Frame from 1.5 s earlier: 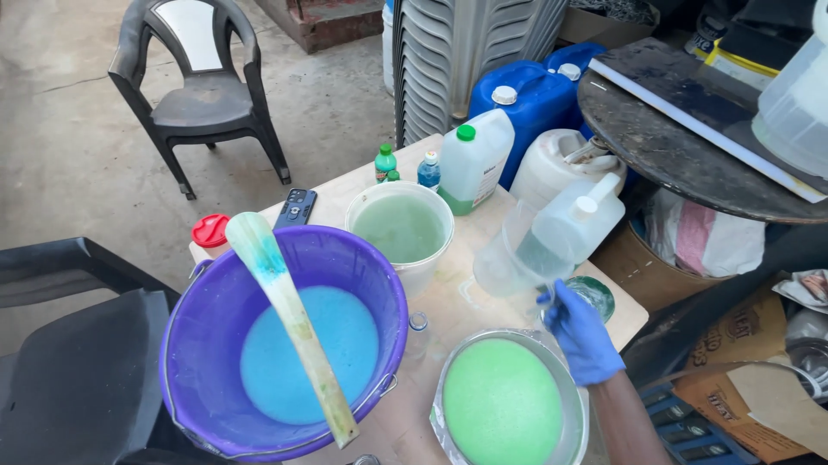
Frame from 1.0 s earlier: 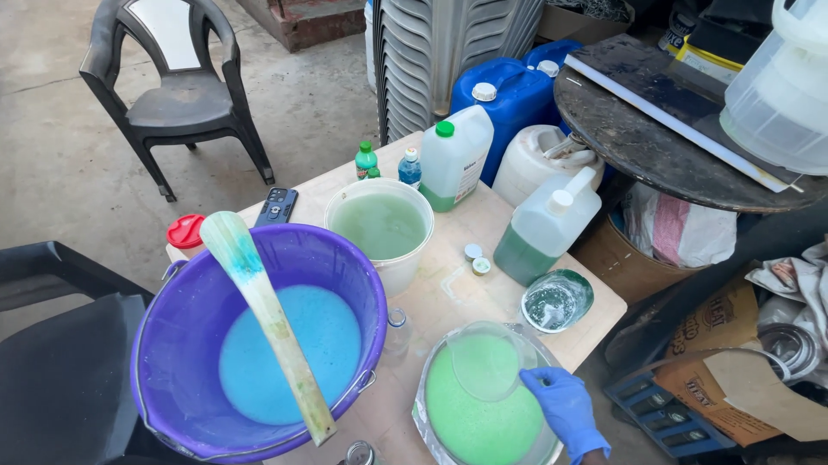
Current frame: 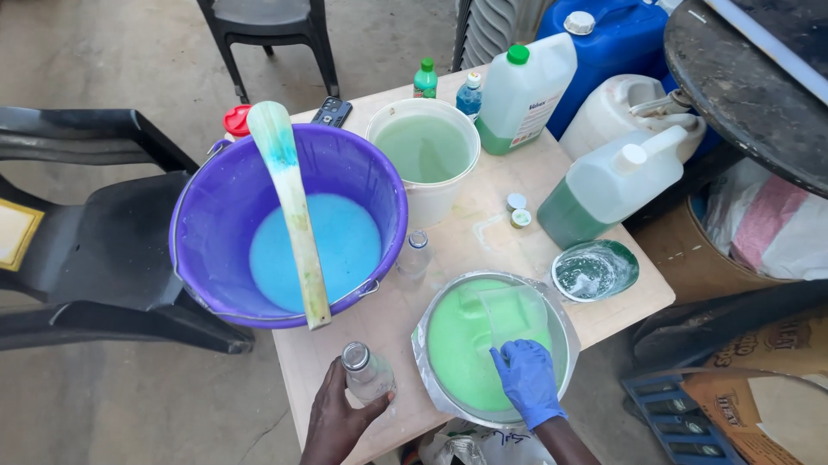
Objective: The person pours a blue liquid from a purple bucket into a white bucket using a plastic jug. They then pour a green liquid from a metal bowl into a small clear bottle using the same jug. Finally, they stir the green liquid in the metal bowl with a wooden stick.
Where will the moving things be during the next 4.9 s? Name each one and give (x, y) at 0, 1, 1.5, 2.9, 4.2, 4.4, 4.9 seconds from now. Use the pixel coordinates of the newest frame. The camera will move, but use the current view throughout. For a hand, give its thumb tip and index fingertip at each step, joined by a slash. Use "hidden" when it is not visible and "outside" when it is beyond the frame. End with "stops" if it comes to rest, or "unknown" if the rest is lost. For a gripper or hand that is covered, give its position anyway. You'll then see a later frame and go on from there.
clear plastic measuring jug: (505, 318) (471, 353) (507, 332) (588, 310) stops
small clear glass bottle: (367, 375) (363, 386) (429, 338) (468, 315) stops
left hand: (393, 393)/(364, 363) (386, 404)/(371, 364) (441, 359)/(418, 319) (458, 342)/(454, 299) (461, 343)/(457, 300) stops
right hand: (491, 351)/(507, 367) (476, 363)/(490, 388) (557, 317)/(563, 351) (670, 254)/(654, 295) (664, 246)/(673, 304) (663, 245)/(677, 306) (668, 244)/(678, 311)

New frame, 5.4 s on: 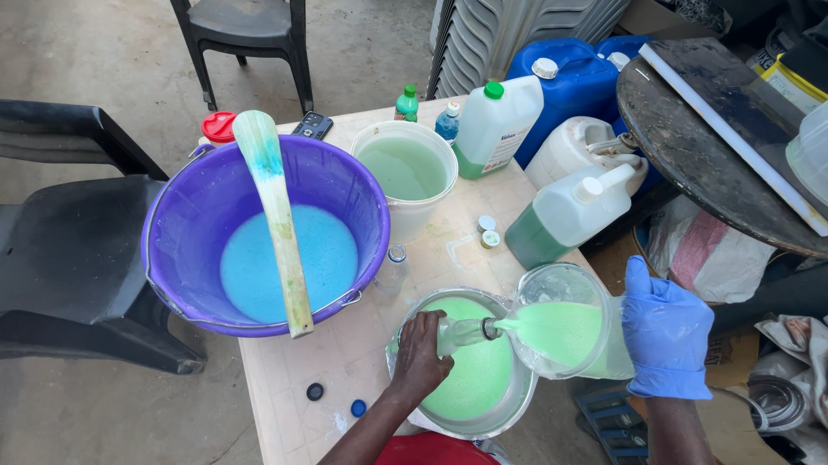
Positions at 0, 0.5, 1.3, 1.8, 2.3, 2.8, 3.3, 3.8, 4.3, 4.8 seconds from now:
right hand: (634, 264)/(645, 321) (636, 265)/(641, 322) (634, 262)/(636, 320) (629, 260)/(640, 318) (626, 259)/(636, 315) (625, 259)/(633, 314) (623, 259)/(636, 316) (624, 259)/(644, 318) (623, 259)/(646, 318) (618, 257)/(641, 316)

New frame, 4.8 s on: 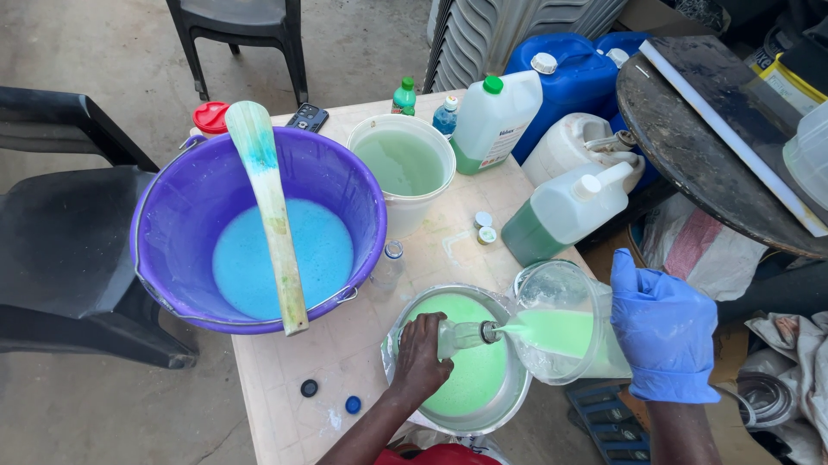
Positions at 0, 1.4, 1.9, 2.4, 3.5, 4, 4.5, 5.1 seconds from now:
clear plastic measuring jug: (564, 324) (555, 322) (550, 323) (521, 332) (477, 338) (449, 358) (470, 351) (562, 328)
small clear glass bottle: (461, 336) (460, 336) (457, 335) (428, 321) (367, 342) (366, 348) (392, 333) (443, 324)
left hand: (444, 364)/(444, 322) (443, 364)/(443, 321) (443, 364)/(441, 320) (430, 356)/(418, 313) (380, 370)/(358, 331) (381, 376)/(356, 337) (408, 359)/(384, 321) (457, 352)/(435, 312)
right hand: (622, 258)/(645, 317) (603, 255)/(626, 314) (602, 257)/(613, 312) (582, 306)/(578, 330) (450, 373)/(461, 386) (430, 395)/(445, 405) (498, 346)/(491, 364) (627, 305)/(625, 344)

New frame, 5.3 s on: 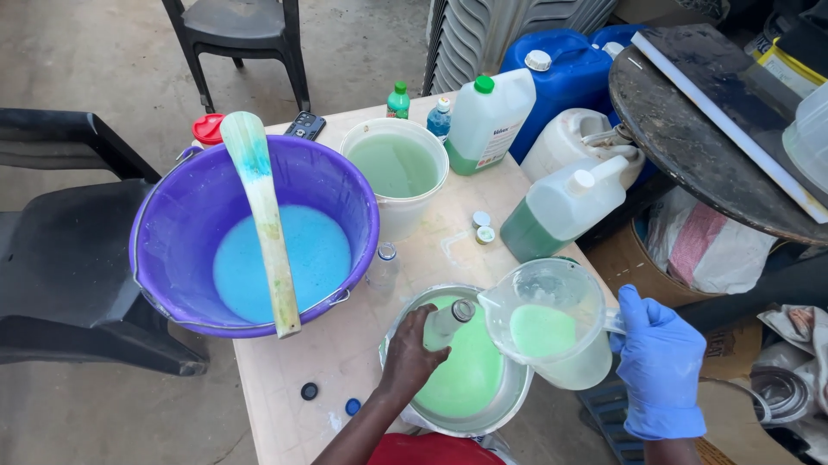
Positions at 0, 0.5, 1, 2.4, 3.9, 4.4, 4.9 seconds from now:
clear plastic measuring jug: (550, 323) (549, 323) (557, 326) (572, 331) stops
small clear glass bottle: (444, 325) (447, 326) (453, 327) (462, 333) (466, 338) stops
left hand: (449, 352)/(435, 311) (450, 352)/(438, 308) (451, 354)/(443, 310) (458, 361)/(452, 315) (460, 366)/(454, 320) stops
right hand: (624, 290)/(629, 337) (616, 282)/(640, 335) (616, 279)/(619, 323) (628, 278)/(650, 331) (616, 274)/(643, 327) (609, 274)/(645, 325) (598, 274)/(629, 322)

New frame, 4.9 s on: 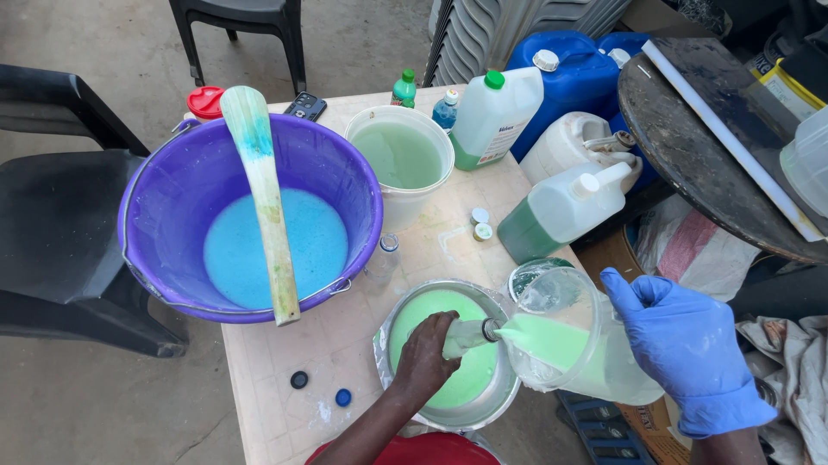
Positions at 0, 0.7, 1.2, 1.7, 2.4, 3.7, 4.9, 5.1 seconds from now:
clear plastic measuring jug: (577, 336) (575, 336) (553, 345) (496, 331) (448, 348) (470, 327) (496, 319) (485, 327)
small clear glass bottle: (466, 337) (466, 338) (449, 333) (415, 327) (389, 333) (373, 344) (364, 355) (363, 357)
left hand: (458, 363)/(457, 317) (458, 365)/(456, 317) (448, 359)/(441, 314) (427, 352)/(412, 305) (405, 357)/(385, 313) (387, 366)/(365, 323) (380, 378)/(357, 335) (379, 380)/(356, 337)
right hand: (610, 277)/(638, 326) (606, 277)/(639, 325) (621, 348)/(622, 314) (492, 348)/(501, 366) (422, 384)/(438, 394) (448, 367)/(460, 380) (466, 349)/(488, 350) (465, 372)/(490, 373)

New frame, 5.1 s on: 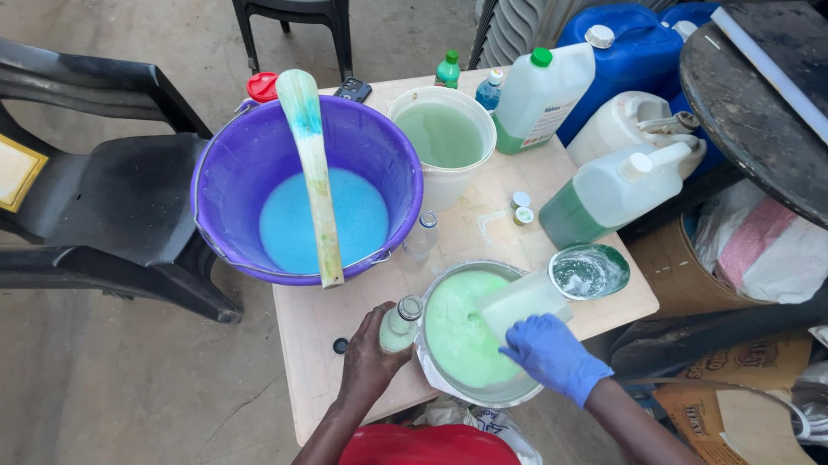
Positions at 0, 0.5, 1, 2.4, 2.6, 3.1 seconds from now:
clear plastic measuring jug: (523, 307) (490, 306) (486, 340) (506, 341) (487, 326) (520, 315)
small clear glass bottle: (401, 325) (399, 323) (401, 320) (413, 309) (413, 310) (406, 317)
left hand: (415, 348)/(395, 307) (412, 345)/(393, 304) (416, 339)/(395, 300) (431, 329)/(408, 289) (429, 331)/(408, 291) (422, 338)/(401, 298)
right hand: (500, 350)/(525, 353) (467, 339)/(487, 348) (461, 375)/(484, 384) (475, 368)/(491, 385) (458, 345)/(478, 365) (488, 326)/(498, 338)

